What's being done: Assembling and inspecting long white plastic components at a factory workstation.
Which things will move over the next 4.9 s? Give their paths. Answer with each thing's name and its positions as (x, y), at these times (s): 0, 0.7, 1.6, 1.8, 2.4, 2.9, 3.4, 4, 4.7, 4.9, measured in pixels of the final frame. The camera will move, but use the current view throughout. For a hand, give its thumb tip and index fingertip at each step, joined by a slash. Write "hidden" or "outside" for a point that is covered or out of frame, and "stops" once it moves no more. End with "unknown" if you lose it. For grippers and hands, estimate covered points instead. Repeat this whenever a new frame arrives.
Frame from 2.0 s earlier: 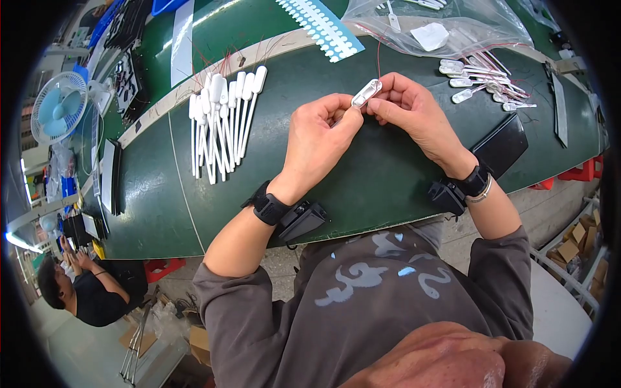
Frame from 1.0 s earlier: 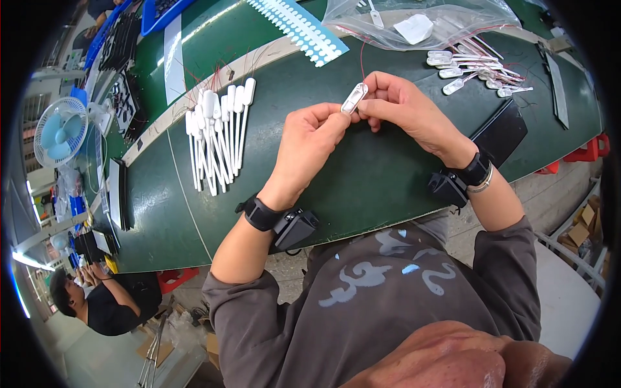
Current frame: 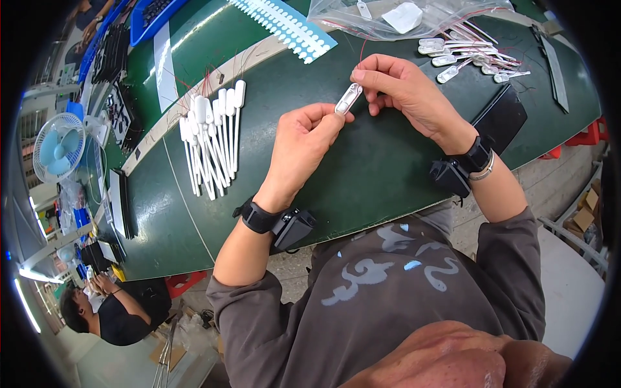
white plastic housing half with red wire: (345, 104) (347, 104) (336, 130) (335, 127) (334, 129) (330, 123) (331, 108) (342, 105) stops
white plastic cover half with long stem: hidden hidden hidden hidden hidden (332, 8) (311, 136) (347, 98) stops
left hand: (339, 117)/(350, 123) (342, 119)/(350, 124) outside outside outside (327, 17)/outside (312, 150)/(295, 125) (348, 109)/(337, 92) (339, 110)/(331, 91) (336, 110)/(329, 88)
right hand: (358, 74)/(358, 82) (357, 75)/(355, 84) (352, 78)/(353, 89) (350, 77)/(351, 89) (353, 74)/(354, 85) (355, 72)/(354, 82) (363, 63)/(359, 73) (360, 71)/(354, 80) (364, 76)/(354, 81) (362, 90)/(352, 72)

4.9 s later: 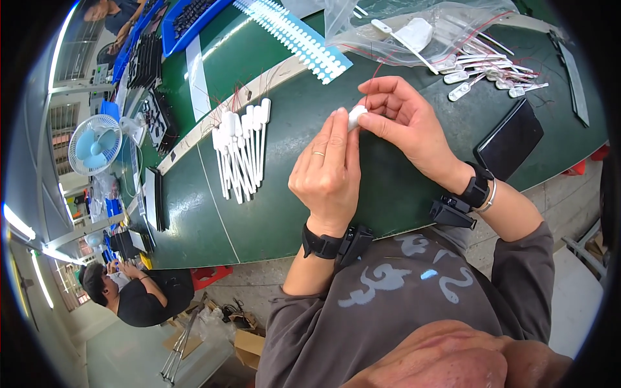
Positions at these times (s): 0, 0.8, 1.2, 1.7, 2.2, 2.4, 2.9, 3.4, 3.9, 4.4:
white plastic housing half with red wire: (354, 124) (358, 131) (357, 135) (357, 135) (344, 128) (342, 142) (335, 103) (329, 113) (334, 114) (342, 116)
white plastic cover half with long stem: (354, 117) (356, 126) (356, 131) (355, 132) (343, 126) (341, 140) (336, 101) (330, 110) (333, 112) (338, 109)
left hand: (349, 130)/(340, 110) (355, 137)/(345, 122) (356, 139)/(345, 129) (358, 140)/(347, 128) (330, 140)/(326, 131) (329, 145)/(325, 141) (271, 107)/(268, 91) (311, 112)/(322, 103) (302, 111)/(309, 105) (310, 120)/(320, 111)
right hand: (369, 113)/(362, 94) (372, 130)/(367, 102) (373, 135)/(363, 117) (374, 131)/(366, 116) (381, 92)/(368, 84) (382, 97)/(375, 59) (366, 127)/(356, 120) (363, 129)/(354, 125) (364, 125)/(359, 120) (369, 118)/(365, 114)

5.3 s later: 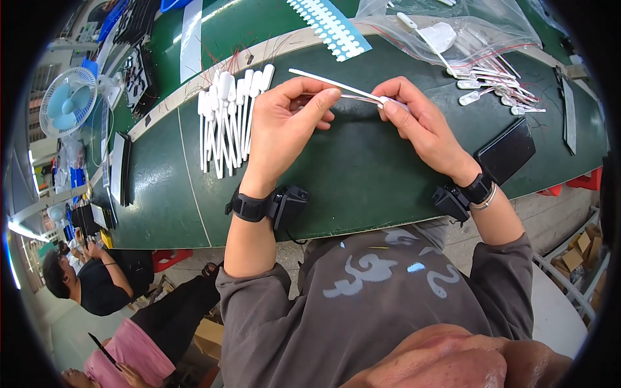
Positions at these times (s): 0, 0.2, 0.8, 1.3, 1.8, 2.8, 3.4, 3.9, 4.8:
white plastic housing half with red wire: (357, 98) (353, 100) (348, 86) (343, 101) (342, 101) (358, 87) stops
white plastic cover half with long stem: (353, 90) (350, 93) (348, 82) (343, 98) (342, 99) (357, 85) stops
left hand: (336, 94)/(335, 90) (332, 94)/(332, 95) (356, 100)/(355, 87) (368, 110)/(364, 103) (367, 109)/(362, 101) (313, 74)/(325, 67) (316, 76)/(322, 72) (320, 78)/(317, 74) (320, 80)/(316, 71)

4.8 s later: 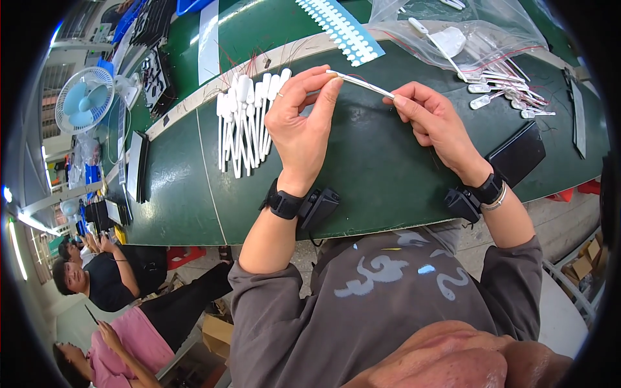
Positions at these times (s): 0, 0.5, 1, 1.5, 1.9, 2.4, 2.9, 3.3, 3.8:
white plastic housing half with red wire: (371, 88) (375, 86) (369, 97) (369, 101) (368, 100) (369, 100) (401, 76) (425, 56) (433, 57)
white plastic cover half with long stem: (372, 86) (376, 80) (370, 92) (369, 96) (368, 96) (369, 95) (403, 77) (426, 56) (434, 57)
left hand: (336, 85)/(332, 76) (338, 87)/(333, 79) (330, 82)/(328, 79) (330, 89)/(329, 89) (330, 91)/(327, 92) (328, 84)/(327, 86) (314, 70)/(319, 66) (363, 95)/(374, 102) (393, 122)/(408, 139)
right hand: (398, 99)/(388, 104) (404, 95)/(391, 100) (397, 101)/(386, 109) (396, 106)/(384, 113) (397, 105)/(385, 111) (396, 105)/(383, 113) (409, 91)/(388, 92) (432, 71)/(409, 67) (438, 65)/(420, 63)

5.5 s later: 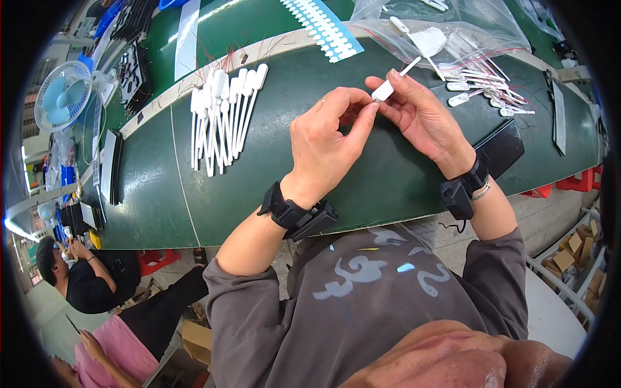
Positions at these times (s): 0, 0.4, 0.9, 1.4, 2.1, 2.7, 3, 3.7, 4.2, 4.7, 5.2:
white plastic housing half with red wire: (401, 75) (400, 76) (408, 76) (413, 86) (423, 104) (420, 86) (384, 69) (379, 67) (356, 85) stops
white plastic cover half with long stem: (401, 74) (400, 75) (407, 76) (412, 84) (422, 103) (420, 85) (384, 69) (379, 67) (356, 84) (351, 83) (352, 82)
left hand: (371, 108)/(364, 103) (369, 108)/(364, 102) (369, 112)/(365, 104) (381, 125)/(364, 118) (382, 135)/(371, 126) (374, 124)/(363, 115) (368, 122)/(357, 123) (377, 122)/(371, 132) (296, 66)/(306, 62) (314, 73)/(322, 74) (315, 73)/(321, 77)
right hand: (402, 75)/(380, 75) (397, 79)/(379, 75) (397, 93)/(385, 77) (390, 113)/(389, 91) (390, 132)/(387, 115) (392, 111)/(379, 98) (397, 92)/(373, 97) (385, 89)/(364, 97) (387, 94)/(370, 109) (377, 99)/(368, 112) (375, 100)/(370, 108)

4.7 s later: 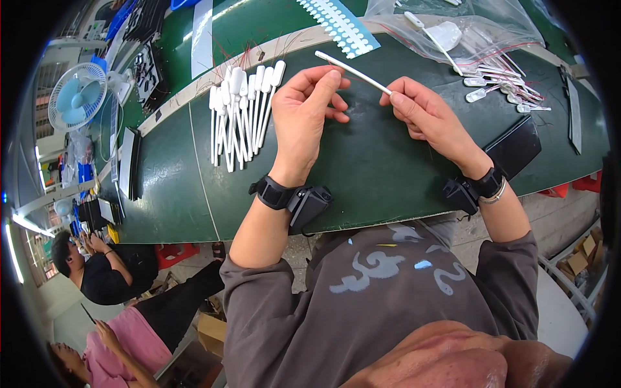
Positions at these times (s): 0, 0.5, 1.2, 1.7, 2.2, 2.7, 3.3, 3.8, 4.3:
white plastic housing half with red wire: (369, 80) (369, 80) (369, 79) (366, 83) (370, 96) (379, 80) (377, 73) (367, 83) (377, 92)
white plastic cover half with long stem: (369, 79) (369, 78) (369, 77) (366, 82) (371, 94) (380, 79) (378, 72) (366, 77) (377, 85)
left hand: (331, 70)/(339, 71) (332, 70)/(338, 73) (325, 69)/(337, 76) (325, 68)/(332, 75) (339, 74)/(332, 72) (344, 67)/(339, 65) (333, 61)/(348, 69) (332, 70)/(343, 80) (342, 79)/(351, 93)
right hand: (395, 95)/(386, 108) (393, 96)/(388, 104) (397, 90)/(391, 99) (393, 96)/(387, 105) (395, 103)/(387, 105) (406, 87)/(400, 92) (410, 82)/(407, 86) (400, 86)/(390, 81) (394, 98)/(393, 89)

